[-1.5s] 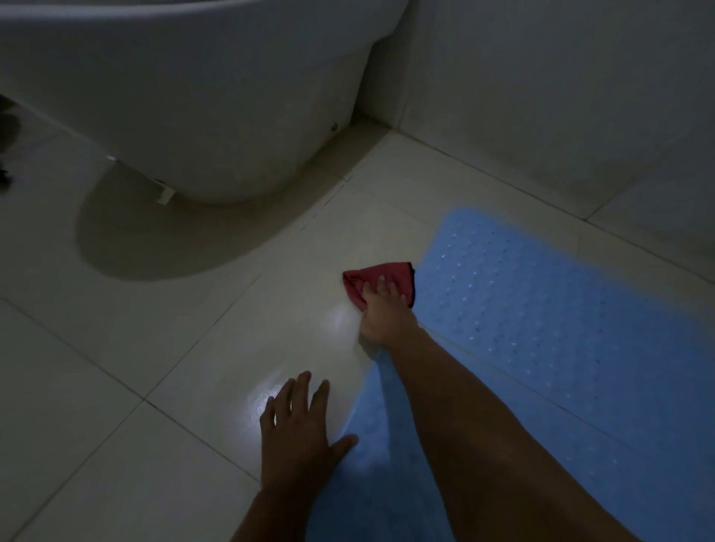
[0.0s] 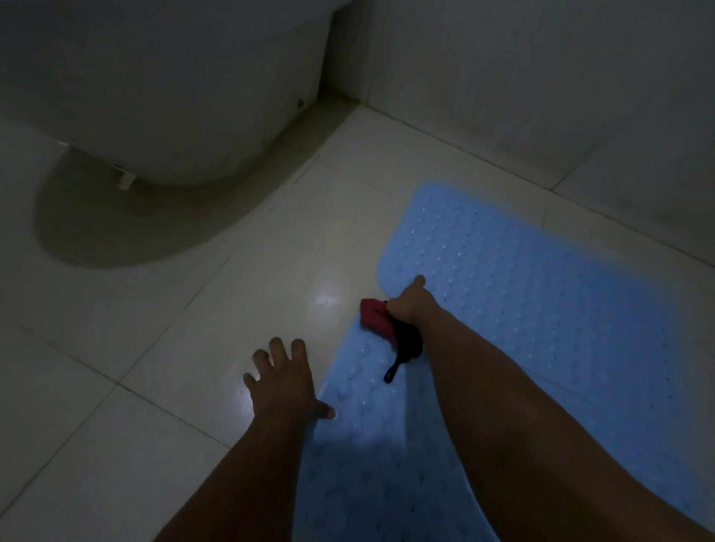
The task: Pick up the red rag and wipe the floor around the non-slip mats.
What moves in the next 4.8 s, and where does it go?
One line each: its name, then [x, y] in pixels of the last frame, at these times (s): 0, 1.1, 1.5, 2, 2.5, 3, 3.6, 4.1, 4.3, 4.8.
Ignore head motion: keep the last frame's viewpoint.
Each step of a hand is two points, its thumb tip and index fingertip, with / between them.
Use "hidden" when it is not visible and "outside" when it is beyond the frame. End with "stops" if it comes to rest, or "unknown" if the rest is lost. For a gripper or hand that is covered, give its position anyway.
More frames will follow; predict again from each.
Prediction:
red rag with black trim: [389, 329] [357, 236] [358, 243] [320, 308] hidden hidden hidden hidden hidden hidden
left hand: [338, 414]/[298, 348] [339, 412]/[299, 347] [341, 409]/[298, 344] [272, 399]/[247, 340] unknown
right hand: [384, 304]/[426, 275] [362, 236]/[357, 238] [355, 286]/[342, 248] [309, 356]/[305, 336] unknown

